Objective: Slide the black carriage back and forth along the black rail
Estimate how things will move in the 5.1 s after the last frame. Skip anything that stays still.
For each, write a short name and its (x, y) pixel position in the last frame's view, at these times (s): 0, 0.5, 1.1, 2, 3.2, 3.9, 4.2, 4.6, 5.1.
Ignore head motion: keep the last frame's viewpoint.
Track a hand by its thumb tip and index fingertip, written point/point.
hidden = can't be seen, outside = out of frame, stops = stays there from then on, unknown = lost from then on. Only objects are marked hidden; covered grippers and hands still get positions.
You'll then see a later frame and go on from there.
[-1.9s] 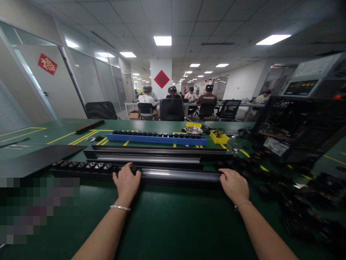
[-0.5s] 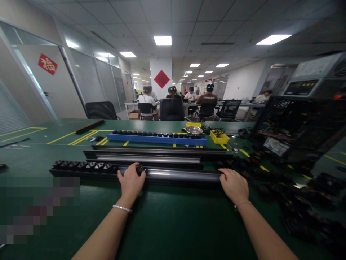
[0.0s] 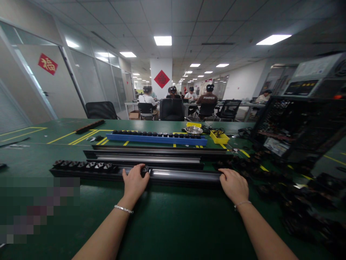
black socket-like carriage: (145, 170) (146, 170) (150, 171) (156, 172) (160, 172) (163, 172) (163, 172) (166, 172) (169, 172)
left hand: (146, 172)/(145, 166) (146, 173)/(146, 166) (149, 174)/(150, 166) (152, 176)/(154, 168) (157, 178)/(157, 167) (162, 182)/(161, 170) (164, 183)/(161, 171) (165, 184)/(164, 174) (166, 185)/(166, 175)

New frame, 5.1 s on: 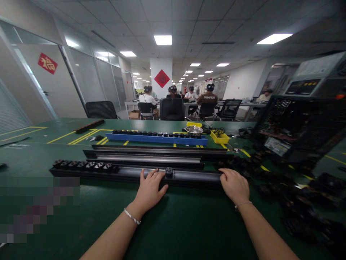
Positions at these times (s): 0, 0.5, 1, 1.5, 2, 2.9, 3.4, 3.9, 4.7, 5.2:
black socket-like carriage: (169, 172) (172, 173) (174, 172) (175, 173) (176, 173) (182, 173) (182, 174) (184, 173) (189, 174) (193, 174)
right hand: (225, 175)/(219, 171) (218, 174)/(213, 170) (187, 189)/(180, 176) (187, 189)/(179, 177) (187, 188)/(179, 178) (191, 186)/(184, 178) (193, 185)/(185, 178) (195, 184)/(187, 179) (195, 179)/(194, 182) (193, 176)/(196, 178)

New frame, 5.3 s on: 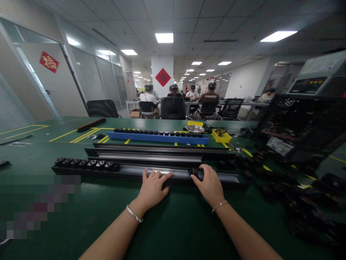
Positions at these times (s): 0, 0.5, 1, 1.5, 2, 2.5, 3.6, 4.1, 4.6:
black socket-like carriage: (196, 173) (197, 173) (200, 173) (203, 173) (204, 173) (205, 173) (209, 173) (211, 173) (213, 173)
right hand: (194, 175)/(197, 170) (197, 175)/(196, 169) (199, 175)/(199, 169) (203, 175)/(202, 170) (204, 175)/(204, 170) (204, 175)/(204, 170) (206, 172)/(208, 171) (209, 172)/(210, 171) (211, 172)/(213, 170)

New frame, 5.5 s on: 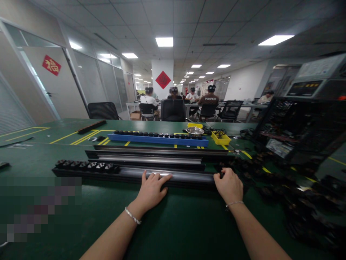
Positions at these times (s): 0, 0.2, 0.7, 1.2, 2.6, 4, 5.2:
black socket-like carriage: (222, 174) (223, 174) (227, 175) (232, 175) (242, 176) hidden hidden
left hand: (166, 188)/(171, 175) (165, 188)/(171, 175) (165, 188)/(171, 175) (165, 188)/(171, 175) (165, 187)/(172, 175) (141, 170)/(139, 162) (123, 170)/(118, 166)
right hand: (219, 174)/(221, 172) (220, 174)/(223, 172) (225, 174)/(227, 173) (228, 174)/(231, 173) (236, 174)/(240, 173) unknown

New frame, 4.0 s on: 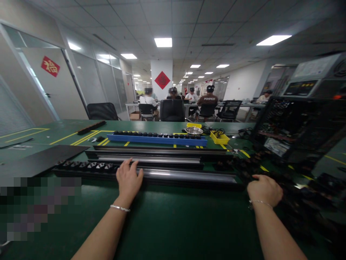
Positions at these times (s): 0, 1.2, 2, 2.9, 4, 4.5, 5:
black socket-like carriage: (110, 168) (113, 168) (119, 169) (123, 168) (129, 169) (133, 170) (137, 170)
left hand: (141, 169)/(139, 162) (124, 169)/(118, 166) (126, 170)/(126, 169) (126, 169)/(120, 163) (132, 169)/(128, 166) (136, 170)/(132, 166) (139, 170)/(136, 167)

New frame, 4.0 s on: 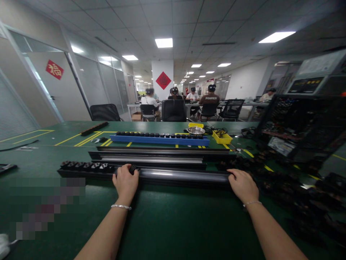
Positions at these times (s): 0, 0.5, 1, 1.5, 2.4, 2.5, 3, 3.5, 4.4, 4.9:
black socket-like carriage: (131, 170) (136, 170) (139, 171) (144, 171) (152, 171) (153, 171) (156, 171) (160, 172) (163, 172) (164, 172)
left hand: (134, 169)/(131, 166) (138, 170)/(135, 166) (142, 171)/(138, 167) (146, 171)/(143, 168) (148, 172)/(148, 167) (149, 172)/(148, 167) (151, 173)/(152, 168) (154, 177)/(157, 170) (159, 181)/(159, 170) (161, 186)/(162, 169)

